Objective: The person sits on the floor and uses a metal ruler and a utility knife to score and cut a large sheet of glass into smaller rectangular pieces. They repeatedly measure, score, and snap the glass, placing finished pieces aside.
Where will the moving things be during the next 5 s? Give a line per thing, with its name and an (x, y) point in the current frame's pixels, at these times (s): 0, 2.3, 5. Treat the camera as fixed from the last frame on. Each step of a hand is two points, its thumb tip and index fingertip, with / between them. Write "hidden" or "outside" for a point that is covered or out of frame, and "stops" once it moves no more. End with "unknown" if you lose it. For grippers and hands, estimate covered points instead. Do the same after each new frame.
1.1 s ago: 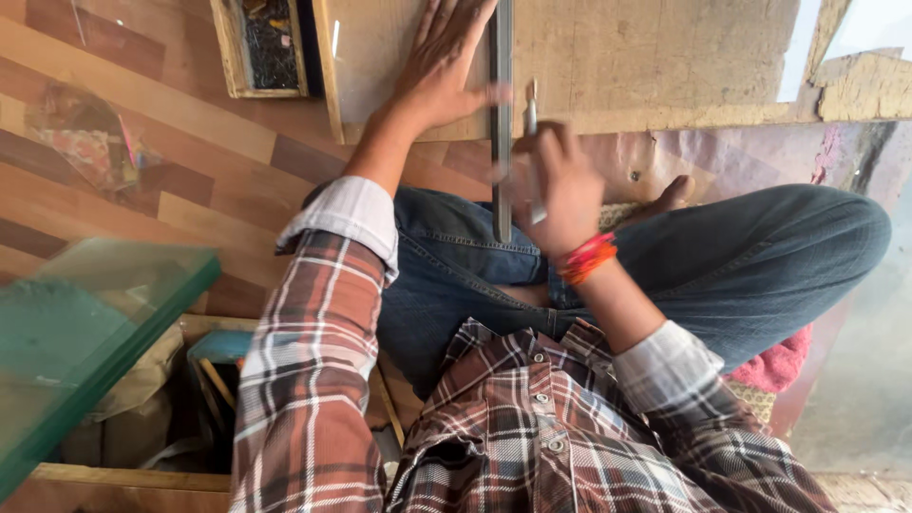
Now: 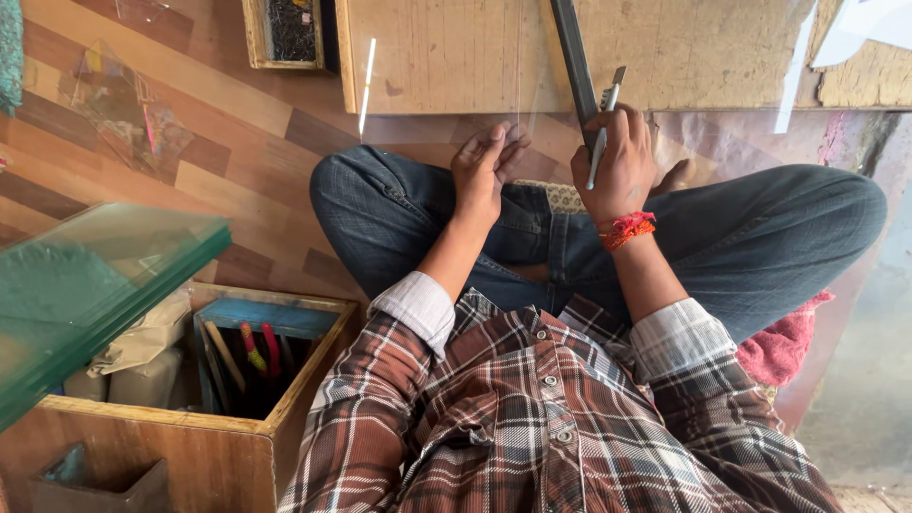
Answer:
long dark metal ruler: (576, 64) (632, 47) (501, 87)
silver glass cutter: (604, 128) (671, 91) hidden
clear glass sheet: (663, 64) (593, 68) (542, 34)
left hand: (500, 135)/(506, 131) (467, 71)/(464, 35) (502, 100)/outside
right hand: (588, 149)/(597, 124) (637, 112)/(663, 87) unknown

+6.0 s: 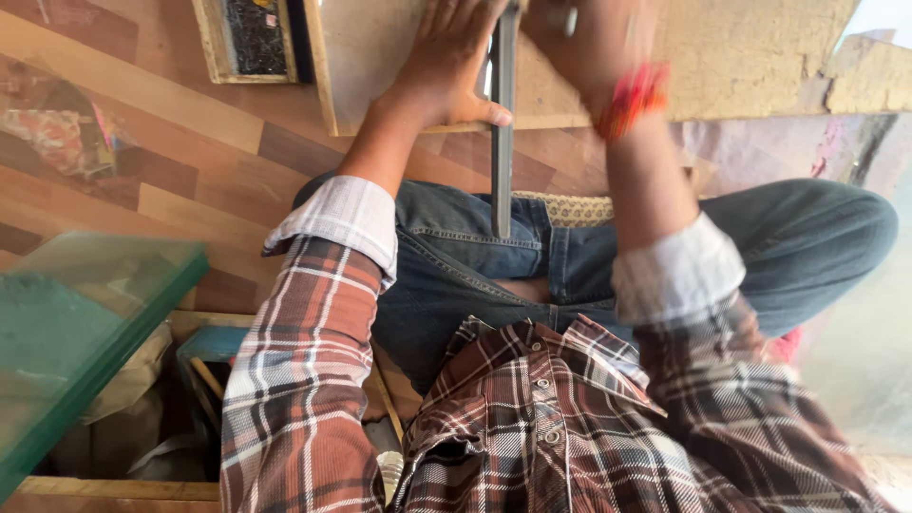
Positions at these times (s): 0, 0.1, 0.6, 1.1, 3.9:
long dark metal ruler: (503, 121) (501, 121) (514, 110) (587, 82) (584, 53)
silver glass cutter: hidden (561, 118) (525, 192) (587, 164) (609, 129)
clear glass sheet: (527, 68) (527, 68) (527, 68) (543, 105) (369, 64)
left hand: (503, 123)/outside (502, 125)/outside (515, 143)/(492, 13) (516, 173)/(501, 81) outside

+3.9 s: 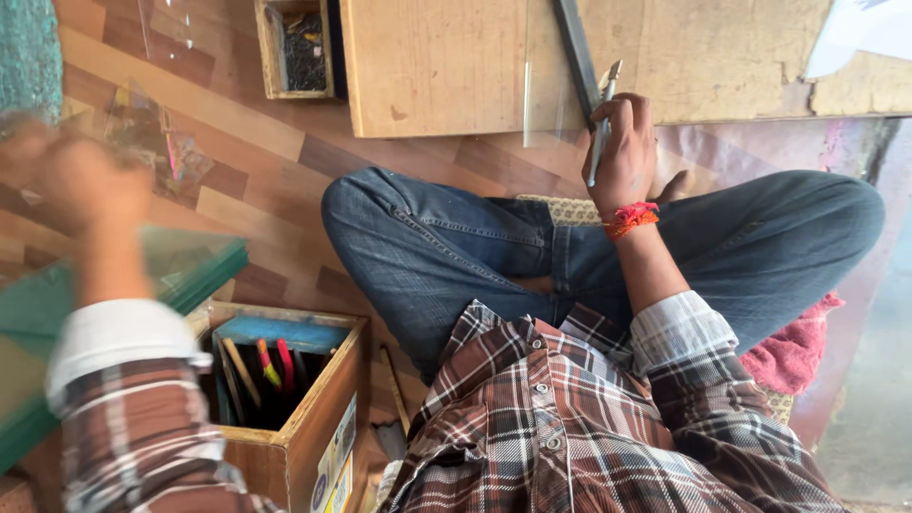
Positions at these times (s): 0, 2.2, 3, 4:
long dark metal ruler: (577, 60) (356, 97) (361, 90) (731, 136)
silver glass cutter: (603, 124) (370, 107) (395, 166) (771, 181)
clear glass sheet: (620, 64) (620, 64) (620, 64) (444, 90)
left hand: (106, 138)/(35, 108) (372, 89)/(347, 6) (383, 85)/(349, 16) (447, 111)/(449, 68)
right hand: (599, 131)/(604, 114) (356, 128)/(361, 96) (377, 175)/(386, 151) (735, 179)/(769, 185)

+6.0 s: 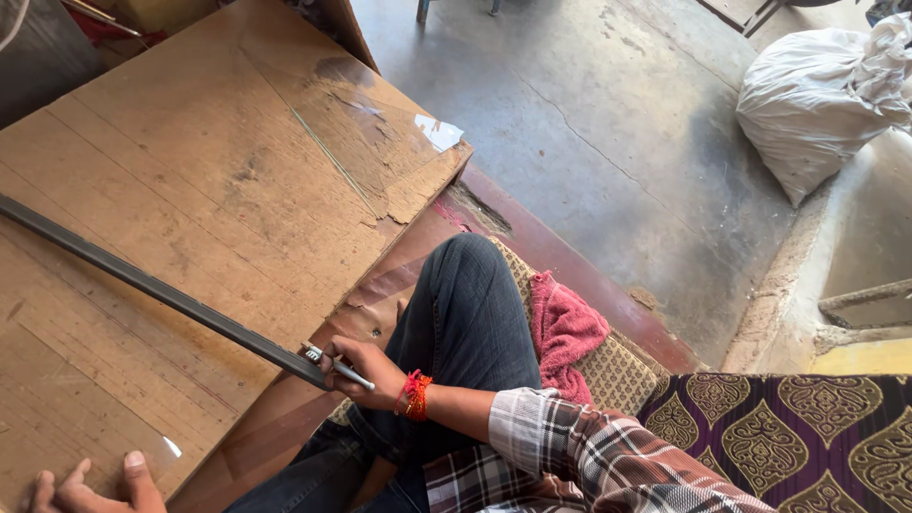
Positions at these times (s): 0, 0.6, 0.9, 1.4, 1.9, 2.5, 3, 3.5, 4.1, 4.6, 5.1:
long dark metal ruler: (160, 291) (120, 265) (144, 288) (114, 239) (127, 268) (108, 261) (104, 261) (95, 259) (186, 233) (202, 339) (231, 292)
silver glass cutter: (338, 368) (322, 357) (289, 359) (296, 336) (291, 358) (293, 364) (282, 365) (275, 369) (318, 324) (266, 359) (285, 291)
clear glass sheet: (71, 416) (71, 416) (71, 416) (71, 416) (71, 416) (71, 416) (71, 416) (71, 416) (71, 416) (71, 416) (144, 407)
left hand: (136, 452)/(83, 471) (111, 447)/(84, 455) (112, 431)/(90, 436) (162, 405)/(126, 411) (135, 413)/(87, 411) (134, 411)/(88, 415) (129, 395)/(80, 402) (117, 390)/(66, 396) (160, 340)/(146, 328) (105, 401)/(61, 402) (168, 391)/(120, 361)
right hand: (333, 379)/(328, 367) (311, 375)/(310, 361) (280, 381)/(281, 363) (287, 361)/(288, 340) (286, 383)/(282, 363) (292, 392)/(282, 371) (279, 390)/(271, 369) (275, 394)/(265, 373) (326, 337)/(305, 316) (263, 386)/(256, 366) (276, 312)/(280, 293)

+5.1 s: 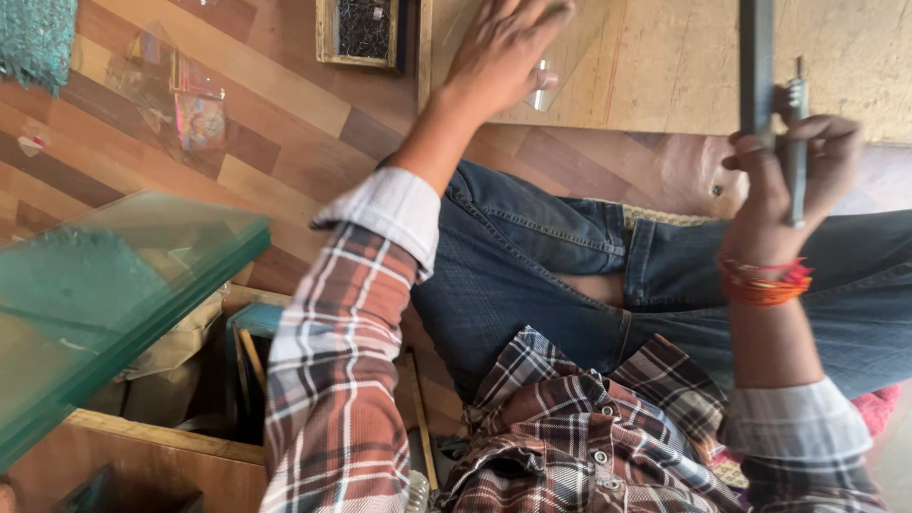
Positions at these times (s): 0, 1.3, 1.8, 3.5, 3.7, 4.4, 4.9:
long dark metal ruler: (755, 71) (615, 85) (496, 64) (519, 87) (524, 86) (526, 90) (532, 85)
silver glass cutter: (798, 143) (634, 164) (514, 137) (576, 37) (575, 52) (573, 88) (570, 117)
clear glass sheet: (520, 64) (525, 56) (553, 36) stops
left hand: (557, 80)/(575, 5) (516, 59)/outside (506, 99)/outside (517, 141)/outside (516, 141)/outside (524, 133)/outside (535, 128)/outside
right hand: (748, 147)/(791, 139) (595, 179)/(621, 145) (487, 154)/(509, 137) (566, 39)/(568, 27) unknown

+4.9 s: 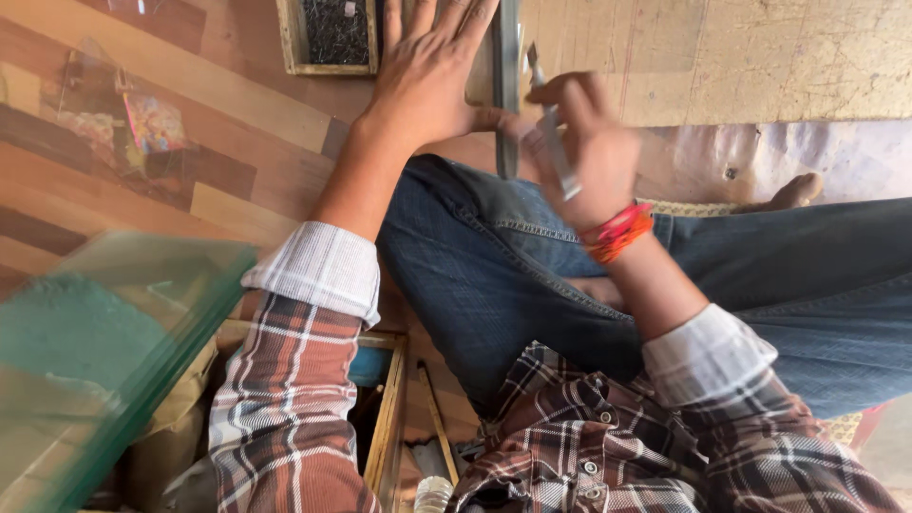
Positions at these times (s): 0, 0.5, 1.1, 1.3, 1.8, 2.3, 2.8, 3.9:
long dark metal ruler: (507, 86) (712, 52) (769, 55) stops
silver glass cutter: (551, 125) (731, 100) (588, 120) (590, 121) (595, 123) (635, 120) (680, 111) (693, 92)
clear glass sheet: (542, 64) (566, 83) (570, 81) (572, 83) (622, 77) (638, 73) (616, 68) (552, 65)
narrow clear glass offcut: hidden hidden hidden hidden (473, 73) (475, 66) (151, 149) hidden
left hand: (514, 130)/outside (524, 142)/(498, 63) (520, 132)/(498, 47) (521, 130)/(497, 49) (525, 128)/(506, 44) (504, 101)/(501, 28) (96, 120)/(117, 96) (461, 37)/outside
right hand: (515, 129)/(540, 101) (724, 111)/(746, 74) (558, 137)/(570, 124) (559, 138)/(571, 126) (566, 134)/(578, 124) (601, 127)/(612, 113) (655, 159)/(675, 128) (643, 67)/(683, 52)

